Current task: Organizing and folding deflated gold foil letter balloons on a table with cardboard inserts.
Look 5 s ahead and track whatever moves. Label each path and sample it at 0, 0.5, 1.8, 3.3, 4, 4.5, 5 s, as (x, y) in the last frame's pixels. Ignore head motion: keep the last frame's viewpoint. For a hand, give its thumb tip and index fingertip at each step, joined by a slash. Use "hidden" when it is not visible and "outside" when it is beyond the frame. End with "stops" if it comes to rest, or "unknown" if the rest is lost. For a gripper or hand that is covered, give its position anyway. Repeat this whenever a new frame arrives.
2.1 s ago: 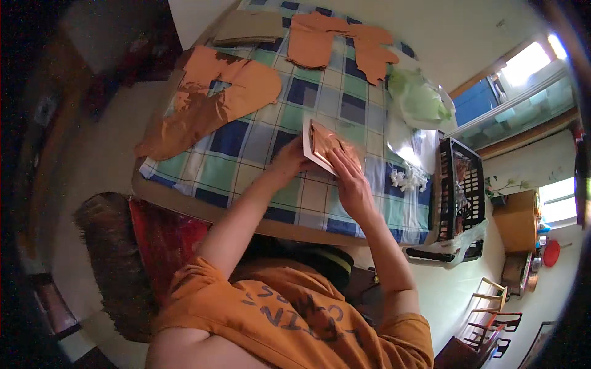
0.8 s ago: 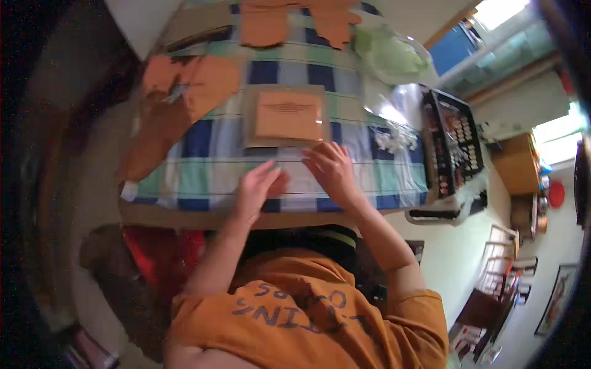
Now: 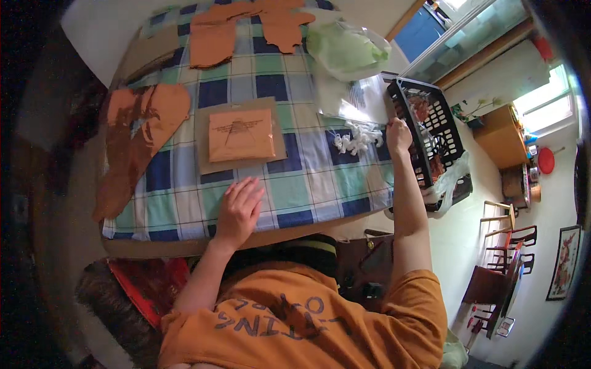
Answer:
clear packet of folded foil balloons with cardboard insert: (241, 135) (241, 135) (242, 143) (235, 145) (232, 151) (227, 154) (226, 157)
thin clear adhesive backing strip: hidden hidden (297, 181) (291, 155) hidden hidden (283, 146)
left hand: (257, 203)/(262, 191) (255, 203)/(259, 191) (263, 174)/(266, 158) (263, 170)/(268, 156) (229, 179)/(231, 164) (232, 184)/(233, 168) (288, 180)/(287, 175)
right hand: (389, 124)/(392, 123) (390, 117)/(386, 111) (309, 194)/(312, 192) (305, 178)/(291, 162) (252, 196)/(238, 175) (285, 172)/(285, 165) (296, 163)/(295, 166)

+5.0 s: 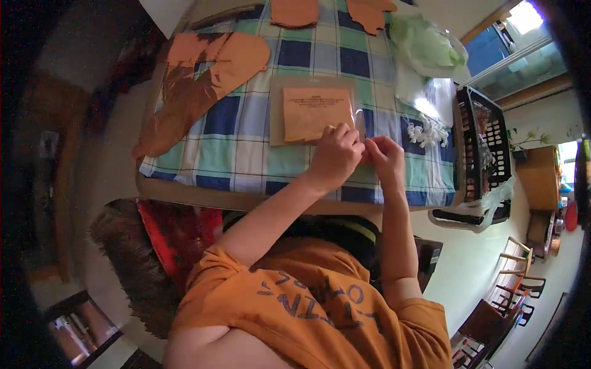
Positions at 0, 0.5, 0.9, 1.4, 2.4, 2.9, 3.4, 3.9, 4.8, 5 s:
clear packet of folded foil balloons with cardboard insert: (315, 112) (315, 108) (315, 108) (315, 108) (329, 102) (323, 112) (317, 99) (104, 243) (119, 346) (118, 342)
thin clear adhesive backing strip: (360, 120) (361, 125) (162, 71) hidden hidden hidden hidden hidden hidden hidden
left hand: (359, 155)/(359, 149) (362, 151)/(359, 151) (155, 80)/(157, 75) (159, 100)/(155, 92) (286, 133)/(281, 127) (256, 117)/(252, 110) (154, 197)/(149, 191) (183, 288)/(164, 286) (178, 247)/(166, 249) (179, 247)/(168, 250)
right hand: (368, 141)/(365, 143) (365, 140)/(365, 142) (380, 146)/(376, 143) (380, 155)/(379, 147) (380, 139)/(381, 132) (359, 97)/(364, 93) (372, 78)/(376, 75) (149, 177)/(143, 168) (133, 304)/(130, 306) (132, 300)/(129, 301)

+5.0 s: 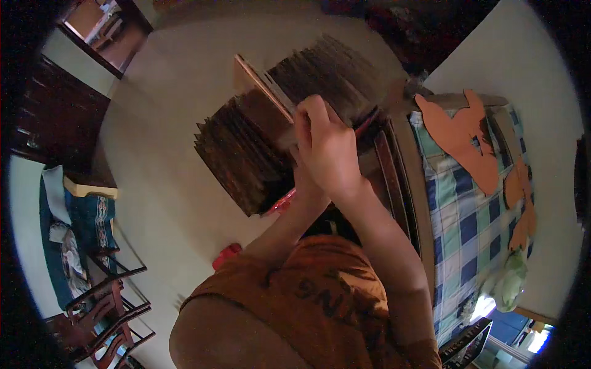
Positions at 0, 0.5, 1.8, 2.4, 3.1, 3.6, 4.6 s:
rose-gold foil letter A balloon: (461, 143) (461, 143) (458, 148) (433, 110) (489, 119) (473, 201) (471, 236)
left hand: (337, 160)/(324, 144) (329, 173)/(317, 153) (468, 189)/(470, 186) (440, 99)/(436, 104) (509, 148)/(506, 143) (454, 260)/(455, 264) (446, 262)/(447, 253)
right hand: (300, 118)/(303, 116) (283, 154)/(284, 141) (488, 201)/(491, 193) (477, 181)/(483, 172) (496, 200)/(502, 196) (487, 256)/(497, 254) (476, 258)/(488, 257)

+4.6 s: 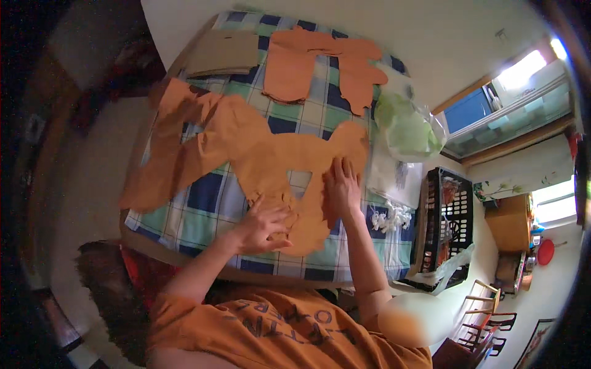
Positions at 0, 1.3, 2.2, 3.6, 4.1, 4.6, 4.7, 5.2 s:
rose-gold foil letter A balloon: (300, 166) (308, 185) (270, 162) (261, 135) stops
wide rose-gold foil balloon: (359, 74) (355, 58) (326, 158) (314, 170) (309, 171) (313, 164) (302, 176) (302, 176)
left hand: (286, 246)/(284, 229) (361, 124)/(360, 106) (275, 202)/(276, 178) (291, 223)/(302, 203) (264, 211)/(268, 184) (284, 201)/(293, 181) (279, 164)/(286, 146) (274, 96)/(273, 97)
right hand: (327, 176)/(339, 156) (418, 39)/(419, 41) (303, 216)/(305, 211) (336, 186)/(341, 169) (336, 187)/(340, 169) (334, 171)/(338, 153) (321, 146)/(325, 126) (289, 100)/(283, 93)

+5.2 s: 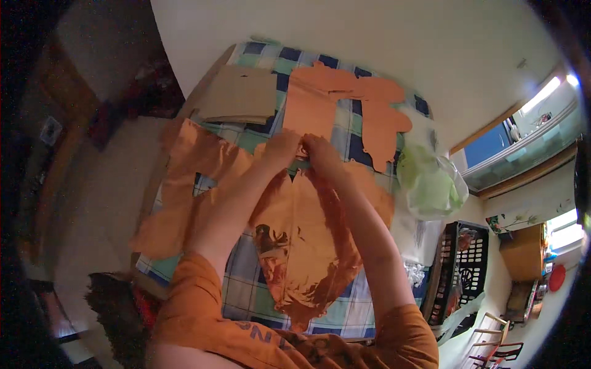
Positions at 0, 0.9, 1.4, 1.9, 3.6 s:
long rose-gold foil balloon: (309, 109) (314, 116) (318, 118) (310, 115) (486, 285)
left hand: (298, 146)/(297, 146) (303, 133)/(302, 124) (309, 135)/(308, 130) (302, 131)/(300, 127) (336, 116)/(336, 114)
right hand: (313, 151)/(307, 143) (324, 126)/(323, 127) (321, 125)/(324, 126) (323, 124)/(324, 125) (529, 297)/(543, 294)

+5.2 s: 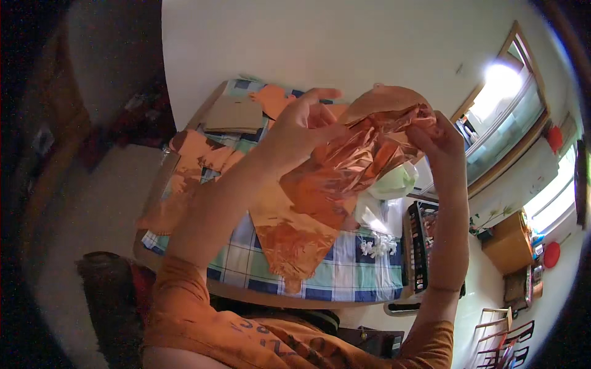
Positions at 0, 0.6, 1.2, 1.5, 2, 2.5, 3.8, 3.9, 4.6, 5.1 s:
wide rose-gold foil balloon: (297, 240) (297, 240) (297, 240) (297, 240) (297, 240) (297, 240) (297, 240) (297, 240) (297, 240) (350, 197)
long rose-gold foil balloon: (356, 161) (358, 169) (352, 168) (345, 173) (361, 162) (300, 220) (298, 221) (298, 220) (304, 216) (307, 218)
left hand: (349, 138)/(342, 104) (372, 128)/(362, 111) (363, 124)/(360, 120) (368, 134)/(365, 131) (343, 165)/(345, 150) (283, 263)/(293, 252) (277, 258)/(286, 250) (276, 258)/(286, 250) (301, 233)/(304, 218) (303, 233)/(306, 219)
right hand: (410, 128)/(411, 117) (415, 132)/(412, 127) (411, 128)/(410, 126) (408, 130)/(409, 117) (330, 193)/(330, 180) (325, 193)/(317, 175) (324, 223)/(326, 210) (324, 222)/(326, 210) (327, 221)/(329, 210) (338, 218)/(345, 218)

